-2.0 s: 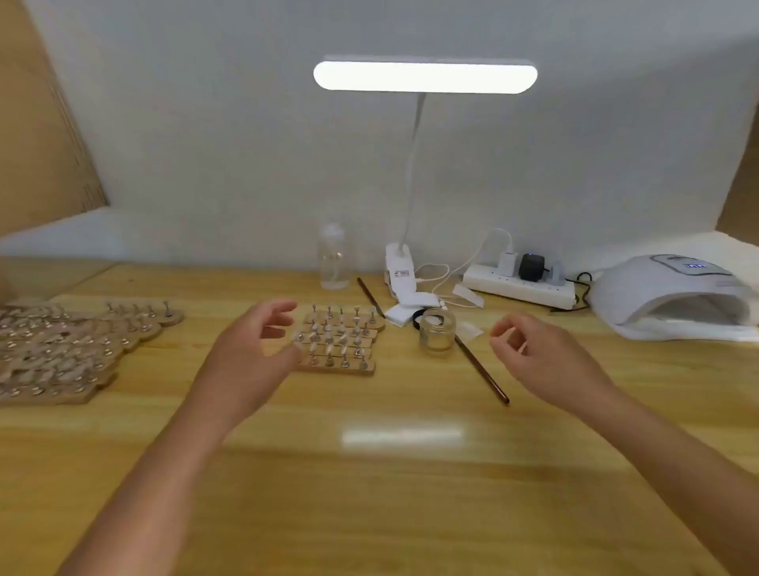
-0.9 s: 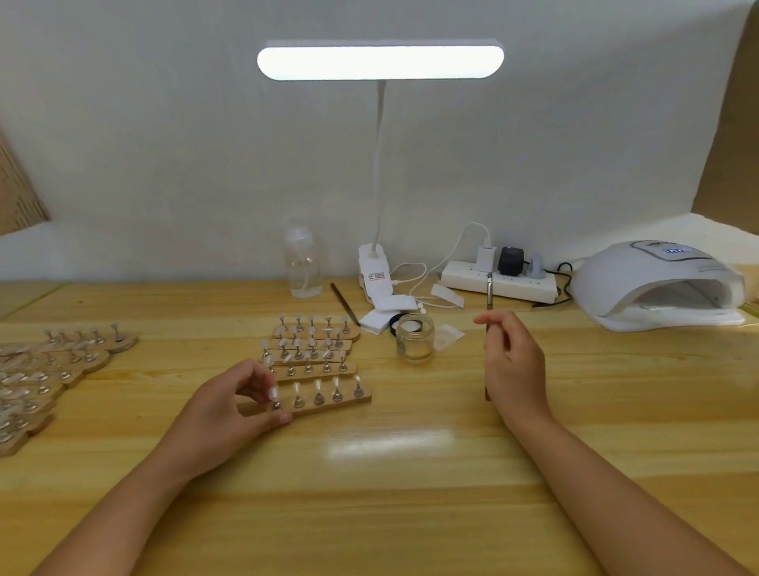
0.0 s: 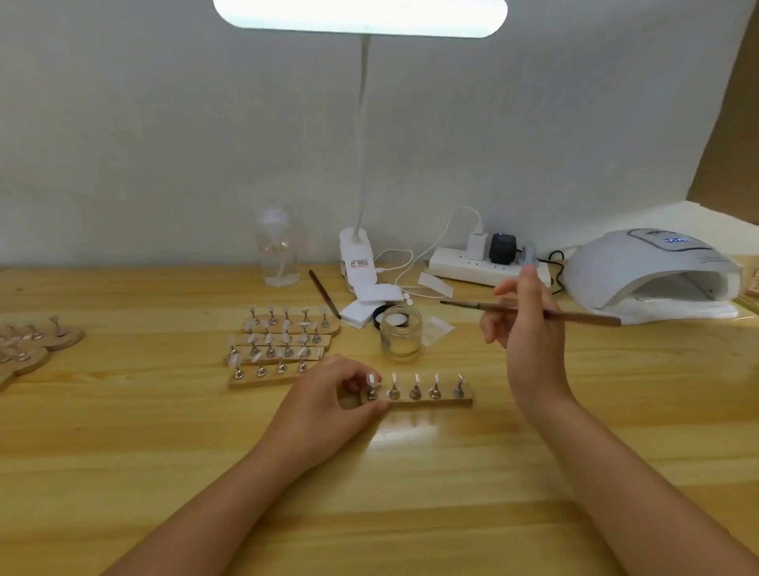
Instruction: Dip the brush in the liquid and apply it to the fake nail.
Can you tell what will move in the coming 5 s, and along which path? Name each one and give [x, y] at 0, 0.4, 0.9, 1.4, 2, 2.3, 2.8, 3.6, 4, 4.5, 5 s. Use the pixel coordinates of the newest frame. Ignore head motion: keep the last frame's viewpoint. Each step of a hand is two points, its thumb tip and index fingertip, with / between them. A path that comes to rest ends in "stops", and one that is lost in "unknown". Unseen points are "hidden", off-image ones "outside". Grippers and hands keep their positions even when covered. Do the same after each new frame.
brown-handled nail brush: [530, 312] [446, 279] [419, 281] [466, 272] [487, 360] [482, 405] [465, 405] [472, 405] stops
left hand: [389, 403]/[385, 385] [389, 400]/[381, 385] [390, 400]/[380, 386] [381, 388]/[380, 385] stops
right hand: [525, 267]/[491, 298] [405, 268]/[426, 293] [376, 278]/[407, 300] [435, 245]/[452, 283] [459, 317]/[423, 327] [437, 352]/[406, 382] [431, 358]/[395, 385] [433, 356]/[399, 395] [436, 355]/[400, 385] [434, 357]/[400, 391] [427, 360]/[398, 388]

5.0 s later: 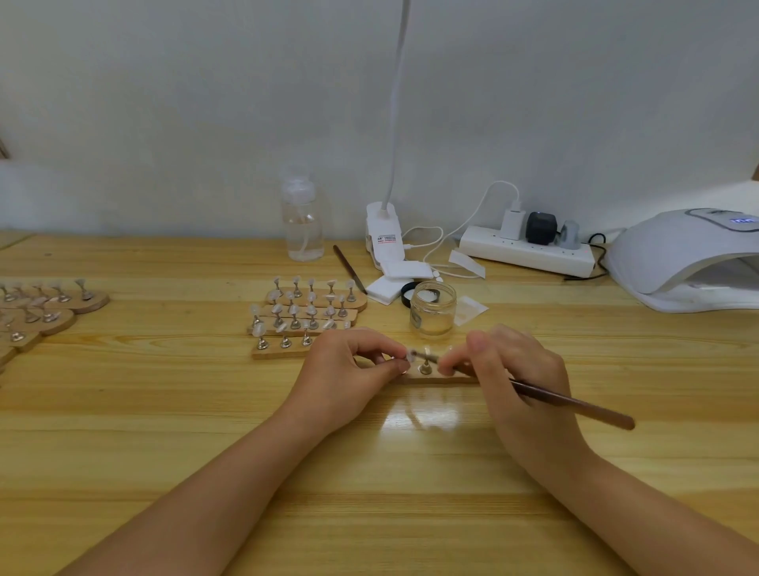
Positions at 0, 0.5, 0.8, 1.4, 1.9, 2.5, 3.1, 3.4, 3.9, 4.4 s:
brown-handled nail brush: [522, 388] [524, 386] [516, 382] [514, 381] [510, 380] [523, 385] [528, 380] [535, 379] [529, 374] [514, 383]
right hand: [472, 333]/[436, 363] [480, 327]/[438, 359] [473, 327]/[435, 353] [467, 328]/[432, 361] [466, 329]/[431, 359] [464, 334]/[438, 372] [477, 326]/[442, 369] [483, 322]/[444, 363] [473, 325]/[444, 348] [464, 333]/[432, 362]

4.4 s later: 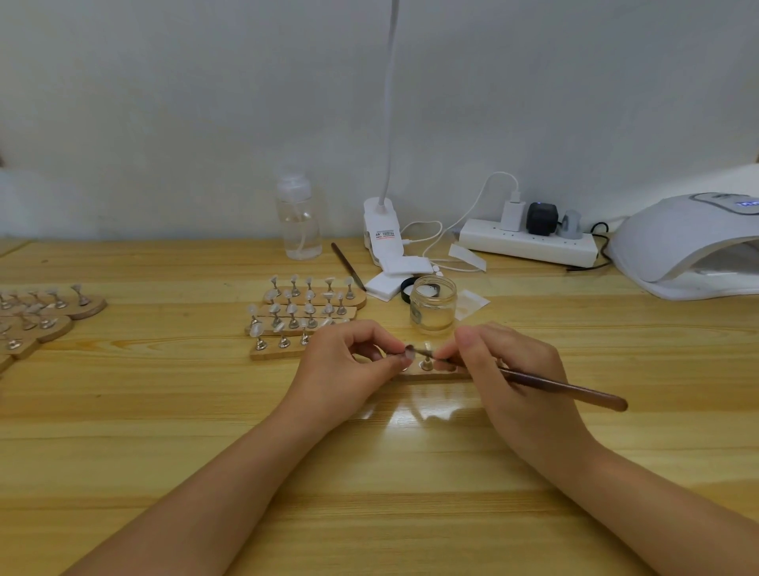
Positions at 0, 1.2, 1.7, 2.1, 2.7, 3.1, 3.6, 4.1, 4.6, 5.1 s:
right hand: [463, 326]/[432, 357] [465, 328]/[433, 361] [465, 328]/[434, 370] [467, 323]/[434, 359] [466, 322]/[432, 363] [472, 321]/[433, 355] [467, 326]/[432, 360] [474, 320]/[437, 359] [476, 320]/[439, 357] [472, 327]/[436, 372]

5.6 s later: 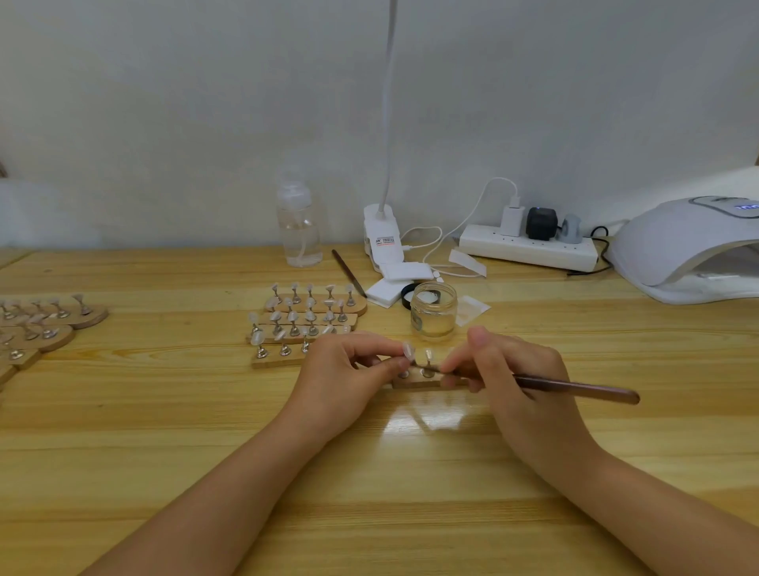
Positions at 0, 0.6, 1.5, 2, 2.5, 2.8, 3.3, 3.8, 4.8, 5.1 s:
right hand: [473, 329]/[436, 369] [473, 328]/[433, 367] [472, 326]/[434, 353] [471, 327]/[433, 360] [475, 325]/[436, 360] [471, 325]/[434, 356] [481, 321]/[441, 355] [484, 322]/[443, 364] [464, 324]/[437, 359] [479, 321]/[439, 342]

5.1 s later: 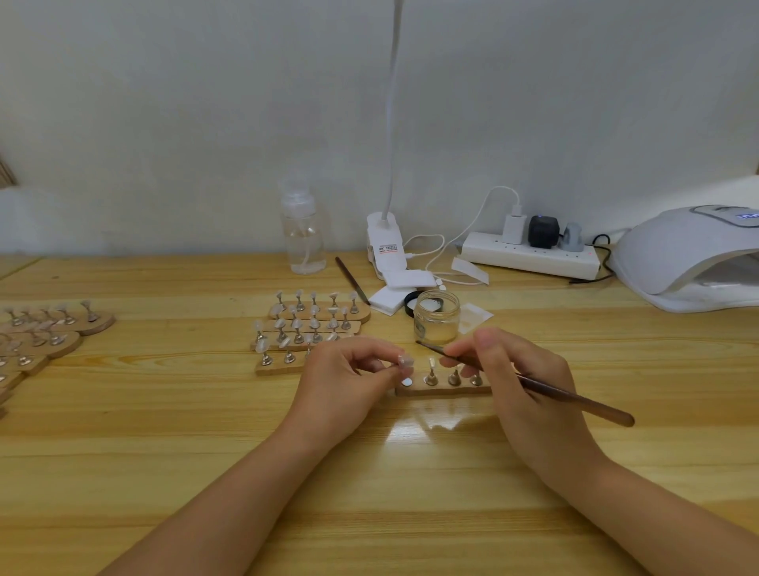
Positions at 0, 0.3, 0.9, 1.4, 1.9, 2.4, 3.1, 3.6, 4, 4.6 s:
brown-handled nail brush: [525, 382] [524, 393] [525, 394] [519, 388] [526, 385] [533, 387] [524, 389] [551, 374] [550, 372] [575, 320]
fake nail on metal stand: [404, 362] [408, 363] [411, 364] [411, 364] [411, 362] [409, 358] [410, 354] [411, 355] [420, 369] [421, 367]
left hand: [415, 369]/[418, 361] [418, 363]/[416, 363] [415, 368]/[415, 368] [414, 369]/[413, 370] [418, 364]/[414, 369] [417, 363]/[414, 368] [411, 360]/[420, 352] [412, 364]/[415, 352] [422, 374]/[419, 374] [451, 388]/[439, 361]
right hand: [482, 330]/[442, 351] [471, 338]/[437, 374] [473, 338]/[436, 379] [471, 336]/[436, 371] [478, 332]/[440, 363] [485, 332]/[445, 369] [476, 336]/[439, 375] [518, 317]/[466, 336] [517, 316]/[467, 335] [511, 280]/[505, 296]

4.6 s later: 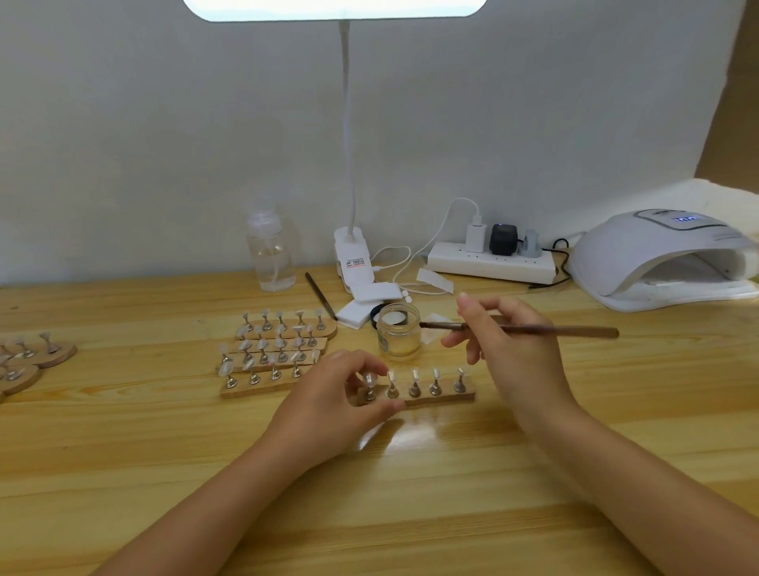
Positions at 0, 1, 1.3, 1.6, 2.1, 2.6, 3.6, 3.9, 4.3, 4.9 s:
brown-handled nail brush: [518, 329] [432, 268] [462, 260] [490, 253] [524, 381] [519, 404] [503, 408] [503, 402] [519, 394] [511, 391]
fake nail on metal stand: [393, 385] [393, 385] [395, 383] [400, 385] [389, 369] [394, 368] stops
left hand: [409, 400]/[397, 374] [407, 387]/[399, 386] [409, 388]/[402, 384] [406, 387]/[410, 388] [396, 377]/[397, 372] [400, 376]/[407, 356] stops
right hand: [459, 294]/[455, 309] [387, 267]/[419, 287] [420, 251]/[448, 277] [447, 234]/[467, 268] [468, 321]/[437, 340] [448, 354]/[417, 391] [441, 349]/[411, 377] [439, 345]/[411, 377] [450, 341]/[417, 386] [447, 333]/[415, 369]

